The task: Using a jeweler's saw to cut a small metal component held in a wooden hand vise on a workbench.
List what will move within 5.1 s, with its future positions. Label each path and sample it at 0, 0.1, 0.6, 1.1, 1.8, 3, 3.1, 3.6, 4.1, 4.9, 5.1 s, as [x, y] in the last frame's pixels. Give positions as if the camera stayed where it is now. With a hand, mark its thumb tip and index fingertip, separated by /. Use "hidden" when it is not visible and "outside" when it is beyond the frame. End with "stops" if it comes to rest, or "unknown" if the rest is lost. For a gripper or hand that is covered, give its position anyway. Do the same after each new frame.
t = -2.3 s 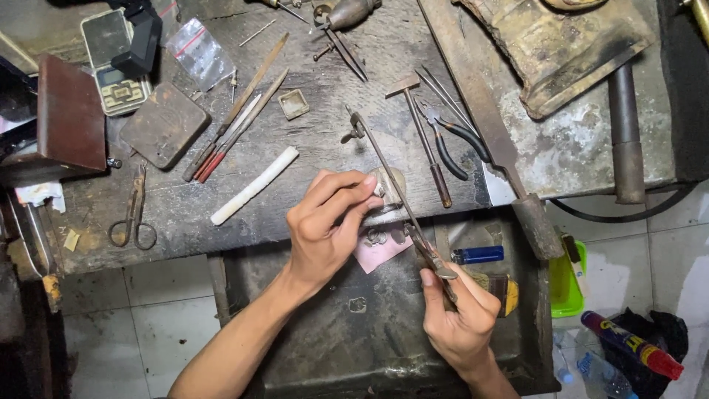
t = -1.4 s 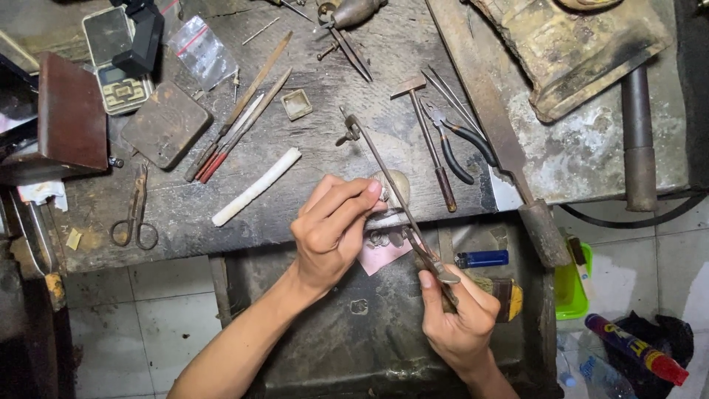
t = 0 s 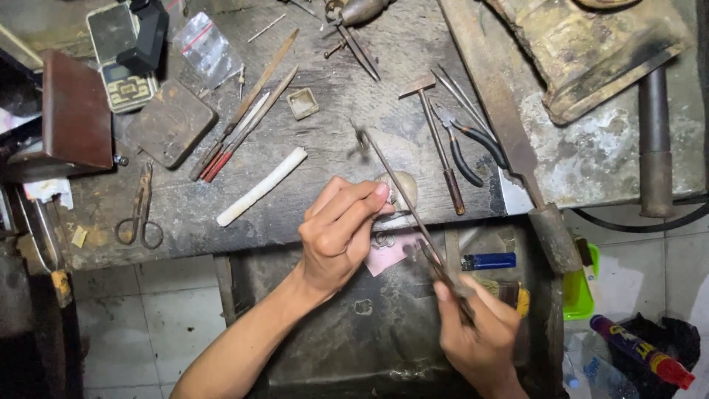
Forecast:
jeweler's saw: [414, 214] [410, 209] [422, 231] [421, 223] [415, 212] [420, 224] [426, 235] [424, 221] [421, 210] [425, 219] [426, 219]
left hand: [376, 199]/[389, 195] [375, 199]/[388, 193] [373, 200]/[388, 193] [375, 199]/[388, 192] [388, 201]/[386, 196] stops
right hand: [436, 286]/[441, 272] [434, 282]/[439, 282] [445, 303]/[453, 298] [443, 295]/[450, 280] [438, 295]/[442, 277] [430, 304]/[435, 288] [437, 312]/[439, 294] [434, 301]/[439, 283] [430, 296]/[434, 271] [441, 309]/[442, 288] [442, 307]/[442, 285]

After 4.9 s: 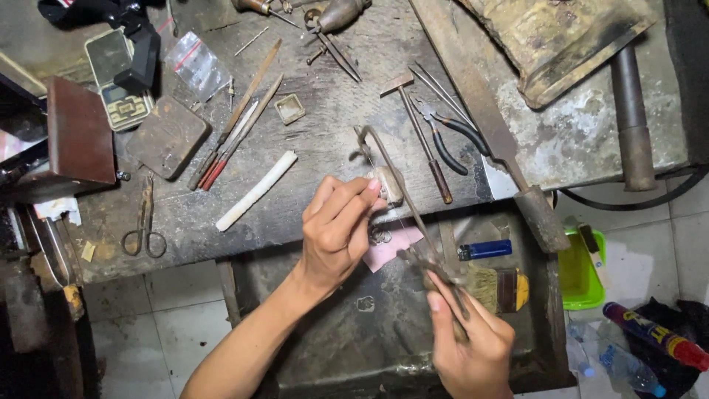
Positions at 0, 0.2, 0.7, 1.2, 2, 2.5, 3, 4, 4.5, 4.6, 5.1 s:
jeweler's saw: [413, 211] [414, 210] [411, 210] [419, 224] [417, 218] [413, 209] [419, 220] [414, 217] [409, 206] [415, 214] [426, 224]
right hand: [435, 296]/[434, 276] [435, 293]/[433, 272] [430, 295]/[432, 270] [440, 304]/[440, 283] [433, 293]/[433, 274] [429, 286]/[433, 265] [440, 296]/[442, 275] [441, 285]/[442, 268] [438, 273]/[437, 255] [440, 280]/[439, 260] [456, 294]/[453, 276]

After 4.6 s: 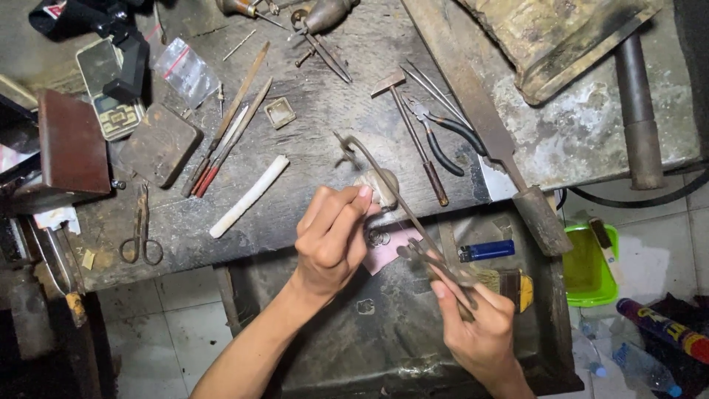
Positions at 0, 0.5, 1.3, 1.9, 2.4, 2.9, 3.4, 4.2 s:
jeweler's saw: [410, 216] [421, 227] [422, 228] [416, 217] [441, 208] [485, 156] [477, 146] [517, 139]
small silver ring: [371, 198] [370, 198] [370, 200] [371, 198] [374, 198] [360, 220] [377, 225] [397, 239]
left hand: [366, 202]/[368, 194] [363, 200]/[366, 194] [364, 199]/[366, 193] [365, 200]/[367, 196] [372, 202]/[367, 207] [362, 232]/[339, 208] [374, 240]/[357, 216] [396, 251]/[385, 233]
right hand: [436, 284]/[435, 264] [453, 298]/[450, 280] [452, 295]/[449, 274] [441, 288]/[443, 265] [466, 298]/[472, 279] [435, 259]/[428, 251] [422, 243]/[422, 231] [417, 246]/[433, 229]

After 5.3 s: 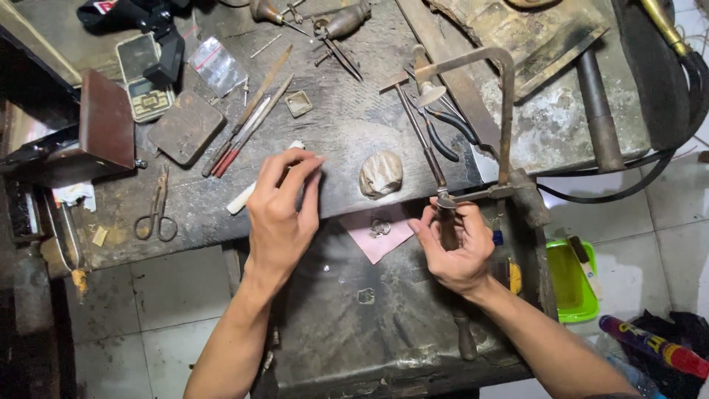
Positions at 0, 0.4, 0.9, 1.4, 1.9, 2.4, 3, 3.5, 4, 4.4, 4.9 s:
jeweler's saw: [502, 124] [490, 150] [452, 160] [411, 179] [380, 186] [381, 187] [414, 166] [411, 165] [403, 169] [483, 128] [455, 163]
small silver ring: [343, 178] [323, 168] [323, 168] [323, 168] [323, 168] [323, 168] [327, 170] [331, 173] [333, 174] [373, 166] [370, 167]
white wax stick: [264, 180] [268, 175] [274, 171] [362, 217] [330, 200] [279, 177] [263, 174] stops
left hand: [313, 169]/[320, 162] [275, 163]/[267, 153] [289, 162]/[282, 162] [371, 222]/[376, 201] [332, 193]/[346, 187] [294, 164]/[288, 144] [333, 179]/[336, 165] [337, 181]/[317, 150] [341, 180]/[329, 160] [375, 172]/[371, 154] [371, 175]/[367, 159]
right hand: [419, 219]/[436, 204] [419, 223]/[429, 213] [419, 236]/[427, 224] [402, 230]/[410, 222] [395, 225]/[398, 215] [398, 226]/[402, 218] [412, 223]/[423, 209] [410, 222]/[421, 207] [407, 220]/[412, 205] [429, 234]/[456, 194] [421, 265]/[451, 221]

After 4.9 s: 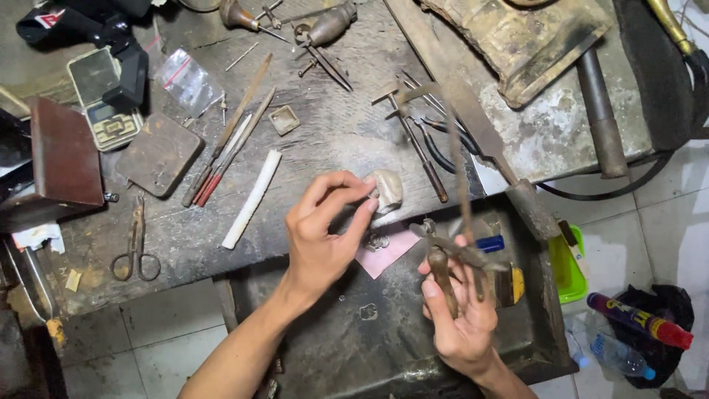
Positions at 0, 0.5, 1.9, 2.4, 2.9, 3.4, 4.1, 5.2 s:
jeweler's saw: [460, 177] [396, 211] [411, 200] [407, 201] [407, 200] [393, 211] [378, 215] [388, 233]
left hand: [374, 200]/[370, 183] [375, 204]/[369, 189] [378, 203]/[368, 191] [371, 201]/[361, 185] [362, 199]/[358, 190] [360, 201]/[360, 200] stops
right hand: [430, 286]/[460, 240] [419, 276]/[431, 256] [426, 273]/[439, 256] [426, 274]/[437, 258] [425, 274]/[435, 257] [418, 279]/[425, 259] [400, 268]/[406, 248] [422, 287]/[420, 269]

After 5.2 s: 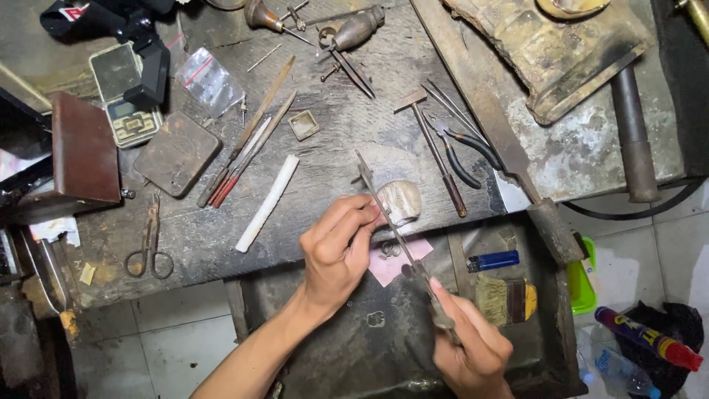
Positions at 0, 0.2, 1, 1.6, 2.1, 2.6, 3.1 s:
jeweler's saw: [403, 246] [393, 230] [393, 232] [420, 243] [509, 227] [532, 225] [526, 220]
small silver ring: [380, 209] [381, 209] [382, 208] [383, 209] [365, 212] stops
left hand: [375, 214]/[377, 214] [377, 213]/[378, 219] [373, 214]/[376, 219] [381, 217]/[378, 212] [367, 226]/[363, 221] [387, 198]/[384, 179] [380, 186]/[379, 173]
right hand: [435, 304]/[435, 286] [428, 290]/[424, 267] [435, 292]/[425, 270] [440, 312]/[452, 292] [477, 343]/[486, 300] [491, 340]/[497, 297] [488, 332]/[494, 290]

